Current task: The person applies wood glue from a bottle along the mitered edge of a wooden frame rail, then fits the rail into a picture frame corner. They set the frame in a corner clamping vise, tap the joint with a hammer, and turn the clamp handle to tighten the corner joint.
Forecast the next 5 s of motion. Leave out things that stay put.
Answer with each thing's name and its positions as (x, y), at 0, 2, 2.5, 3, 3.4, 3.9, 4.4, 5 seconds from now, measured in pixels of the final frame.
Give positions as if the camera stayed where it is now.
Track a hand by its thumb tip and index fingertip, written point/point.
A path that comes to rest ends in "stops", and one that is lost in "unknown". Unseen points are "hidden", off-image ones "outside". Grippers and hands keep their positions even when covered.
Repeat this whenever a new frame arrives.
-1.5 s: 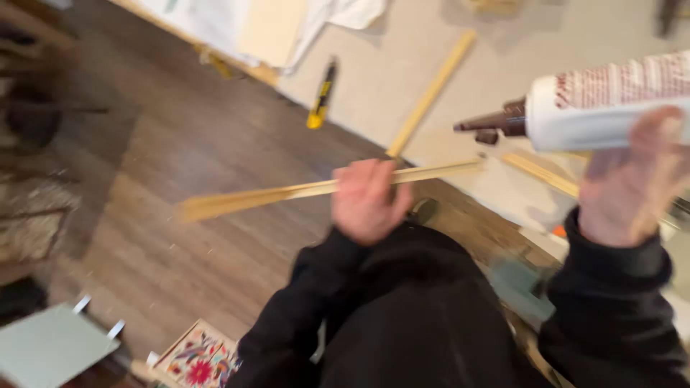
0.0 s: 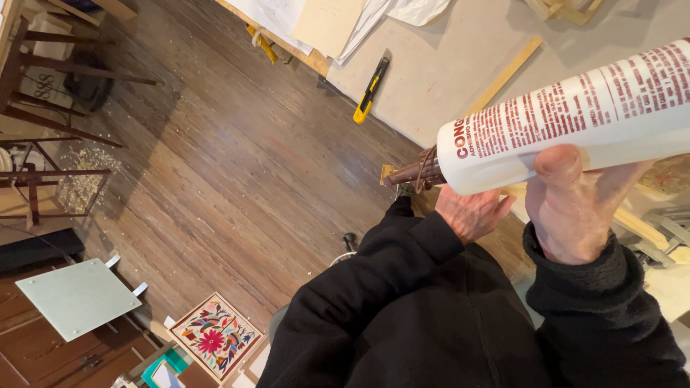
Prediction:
white glue bottle with brown nozzle: (561, 121) hidden hidden outside outside outside outside (576, 209)
L-shaped wooden frame half: (431, 181) (453, 90) (429, 78) stops
L-shaped wooden frame half: (494, 88) (494, 88) (473, 132) (297, 181) (357, 218) (363, 221) (360, 220) (405, 219)
left hand: (513, 201)/(509, 162) (473, 87)/(474, 60) (470, 136)/(485, 118) (335, 173)/(341, 161) (428, 220)/(418, 201) (438, 229)/(424, 204) (442, 233)/(426, 206) (502, 231)/(500, 218)

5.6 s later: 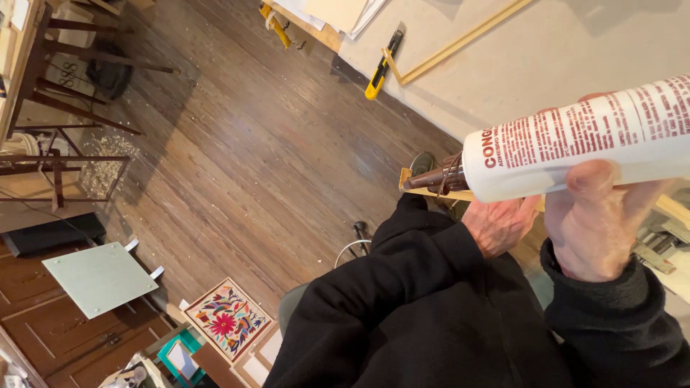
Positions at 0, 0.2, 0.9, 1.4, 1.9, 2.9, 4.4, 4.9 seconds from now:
white glue bottle with brown nozzle: (571, 142) (571, 143) (656, 91) outside outside outside stops
L-shaped wooden frame half: (453, 194) (453, 195) (439, 187) (365, 197) (328, 193) (374, 180) (371, 179) (377, 182)
left hand: (533, 207)/(542, 179) (533, 209)/(543, 181) (528, 205)/(527, 193) (445, 194)/(443, 173) (410, 179)/(407, 160) (460, 205)/(480, 173) (465, 208)/(484, 175) (466, 210)/(488, 176)
right hand: (580, 183)/(630, 138) (584, 181)/(642, 139) outside outside outside (610, 237)/(595, 217) (626, 226)/(603, 206) (642, 244)/(618, 221)

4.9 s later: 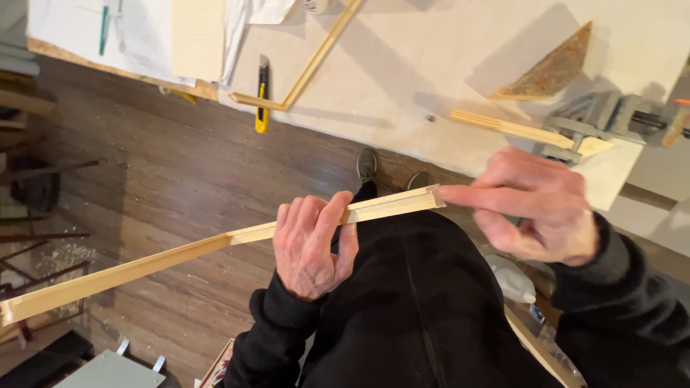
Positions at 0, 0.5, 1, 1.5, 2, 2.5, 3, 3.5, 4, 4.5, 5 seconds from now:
L-shaped wooden frame half: (253, 234) (182, 318) (289, 226) (266, 202) (266, 247) (265, 242) (270, 244) (267, 241) stops
left hand: (348, 224)/(348, 192) (213, 273)/(233, 245) (84, 166)/(153, 123) (419, 200)/(461, 144) (372, 212)/(413, 172) (372, 217)/(414, 178) (374, 220)/(418, 182) stops
right hand: (480, 205)/(452, 194) (461, 137)/(456, 87) (456, 149)/(468, 67) (431, 182)/(473, 92) (497, 191)/(487, 178) (493, 197)/(483, 187) (496, 193)/(483, 183) (506, 204)/(493, 205) (498, 204)/(486, 199) (502, 202)/(488, 196) (500, 210)/(489, 200)

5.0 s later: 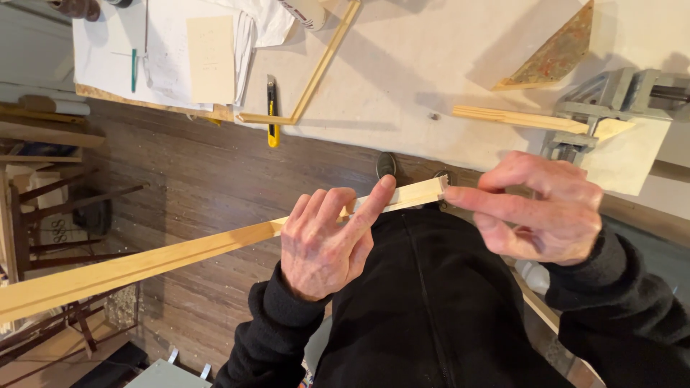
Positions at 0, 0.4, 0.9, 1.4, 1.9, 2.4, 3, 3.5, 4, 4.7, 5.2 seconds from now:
L-shaped wooden frame half: (317, 78) (317, 78) (317, 78) (317, 78) (325, 89) (316, 116) (295, 177) (271, 194) (268, 199) stops
L-shaped wooden frame half: (226, 241) (232, 242) (297, 205) (414, 100) outside (608, 14) (607, 2) stops
left hand: (359, 221)/(389, 178) (359, 226)/(390, 181) (433, 214)/(470, 207) (455, 194)/(489, 178) (351, 75)/(339, 48) (345, 108)/(351, 85) (350, 186)/(365, 157) (339, 203)/(354, 172) (341, 207)/(355, 177) stops
right hand: (476, 202)/(458, 194) (474, 182)/(456, 168) (460, 152)/(443, 104) (487, 107)/(510, 37) outside (659, 50)/outside (495, 159)/(478, 145) (474, 193)/(454, 181) (471, 179)/(450, 168) (483, 180)/(467, 165) (490, 196)/(468, 189)

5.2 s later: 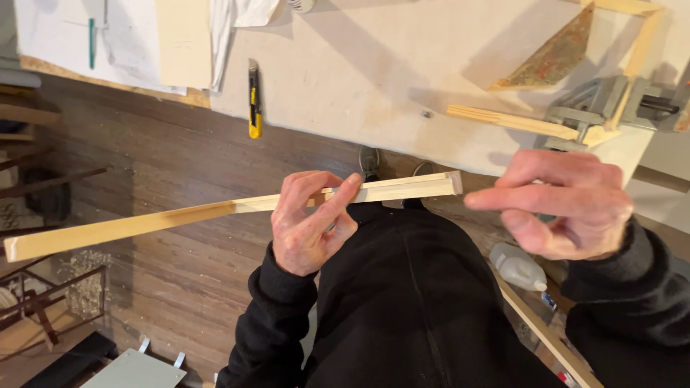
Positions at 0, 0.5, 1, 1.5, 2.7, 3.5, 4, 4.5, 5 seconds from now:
L-shaped wooden frame half: (259, 204) (194, 231) (287, 224) (299, 218) (259, 237) (252, 237) (246, 236) (248, 238) (255, 240)
left hand: (337, 206)/(356, 178) (289, 222)/(297, 191) (159, 226)/(186, 206) (429, 205)/(446, 153) (381, 219)/(415, 193) stops
right hand: (497, 202)/(475, 195) (514, 120)/(494, 107) (452, 154)/(463, 67) (425, 186)/(476, 100) (494, 191)/(478, 180) (489, 211)/(476, 201) (490, 211)/(475, 200) (498, 207)/(479, 195) (499, 213)/(479, 196)

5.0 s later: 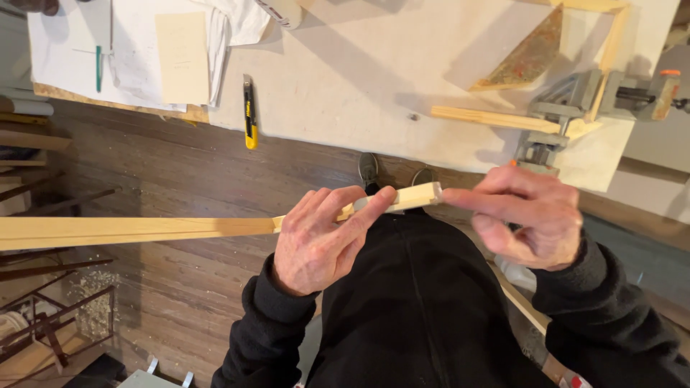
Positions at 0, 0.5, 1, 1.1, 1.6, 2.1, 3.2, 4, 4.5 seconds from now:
L-shaped wooden frame half: (221, 227) (220, 263) (118, 261) (86, 267) (13, 318) hidden (452, 106) (579, 56) (579, 56)
L-shaped wooden frame half: (598, 4) (598, 4) (598, 4) (598, 4) (598, 4) (598, 4) (598, 4) outside outside
paint-stained triangular wood block: (530, 57) (530, 57) (530, 57) (530, 57) (530, 57) (530, 57) (530, 57) (589, 29) (658, 34)
left hand: (360, 221)/(387, 189) (313, 224)/(333, 204) (278, 228)/(299, 216) (280, 227)/(305, 213) (247, 268)/(267, 260) (355, 104)/(420, 61) (410, 65)/(410, 52) (505, 73)/(512, 45) (549, 81)/(564, 55)
right hand: (475, 206)/(454, 191) (428, 195)/(420, 185) (397, 208)/(404, 194) (392, 208)/(401, 196) (400, 165)/(409, 153) (506, 218)/(553, 193) (567, 123)/(561, 90) (614, 64)/(652, 21) (615, 62)/(647, 22)

